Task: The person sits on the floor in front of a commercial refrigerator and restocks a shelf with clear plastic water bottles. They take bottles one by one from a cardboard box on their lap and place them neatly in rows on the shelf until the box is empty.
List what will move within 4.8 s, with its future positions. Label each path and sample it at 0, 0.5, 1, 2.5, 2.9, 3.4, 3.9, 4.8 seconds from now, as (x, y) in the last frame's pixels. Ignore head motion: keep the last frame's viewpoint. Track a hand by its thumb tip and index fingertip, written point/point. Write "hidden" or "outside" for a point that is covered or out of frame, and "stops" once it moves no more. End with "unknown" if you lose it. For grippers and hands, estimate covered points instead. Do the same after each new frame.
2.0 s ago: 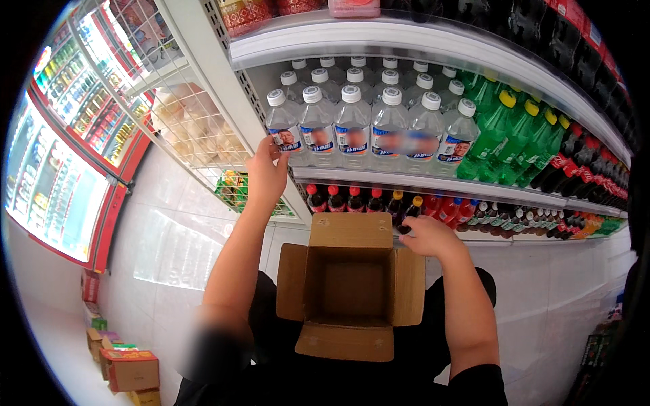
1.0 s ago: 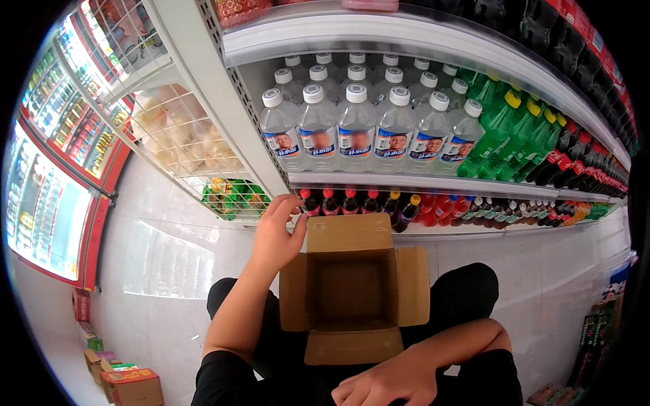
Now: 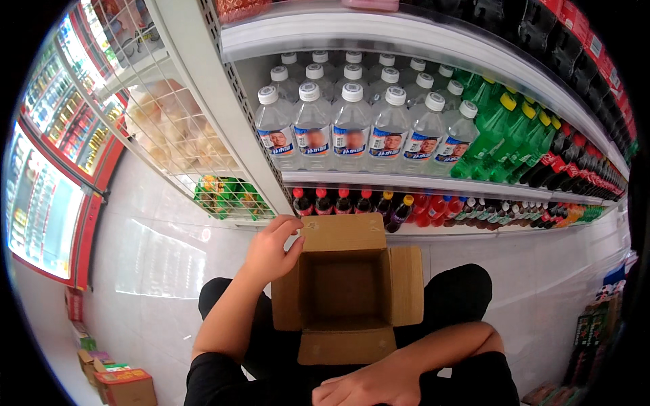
right hand: outside outside outside outside outside outside outside (384, 237)/(379, 220)

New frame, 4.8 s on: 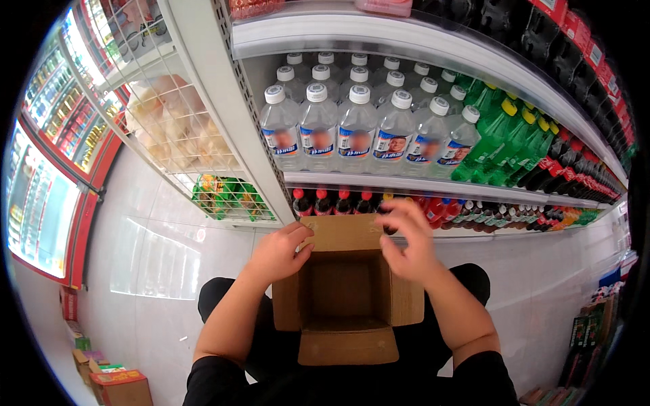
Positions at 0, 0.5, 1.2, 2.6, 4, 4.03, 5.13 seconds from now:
clear water bottle with white cap: (427, 139) (425, 136) (441, 175) hidden (369, 295) stops
left hand: (309, 246)/(309, 236) (314, 250)/(313, 240) (310, 252)/(312, 241) (304, 277)/(299, 263) (186, 308)/(185, 307) (193, 314)/(193, 314) (249, 358)/(249, 361)
right hand: (386, 238)/(382, 222) (421, 144)/(422, 108) (431, 196)/(457, 171) (349, 280)/(359, 271) (451, 345)/(451, 341) (443, 346)/(444, 343) (412, 317)/(413, 315)

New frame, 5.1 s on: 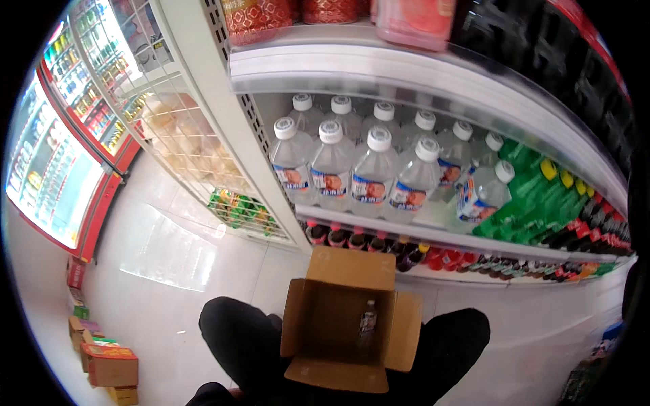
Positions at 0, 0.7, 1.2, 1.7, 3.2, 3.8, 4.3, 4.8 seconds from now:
clear water bottle with white cap: (480, 200) (480, 200) (480, 200) (480, 200) (474, 213) (368, 336) (363, 333) (364, 331)
open brown cardboard box: (347, 323) (347, 323) (347, 323) (347, 323) (366, 347) (358, 344) stops
left hand: (240, 364)/(240, 367) (256, 383)/(256, 385) (241, 336)/(241, 338) (241, 303)/(231, 294) (326, 311)/(327, 307) (321, 298)/(323, 292) (316, 322)/(318, 295) (313, 329)/(310, 300)
right hand: (409, 355)/(410, 352) (416, 395)/(416, 394) (418, 388)/(418, 386) (513, 367)/(512, 365) (458, 217)/(475, 192) (369, 333)/(372, 312) (357, 332)/(360, 326) (360, 333)/(368, 325)

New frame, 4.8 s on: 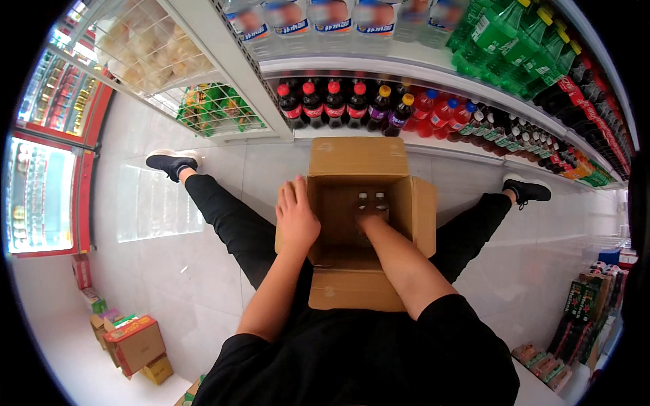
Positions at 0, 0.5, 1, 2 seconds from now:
left hand: (307, 212)/(298, 178) (304, 207)/(295, 172) (302, 186)/(294, 177) (294, 118)/(269, 89)
right hand: (359, 218)/(366, 209) (381, 184)/(390, 187) (396, 187)/(405, 183) (408, 122)/(418, 99)

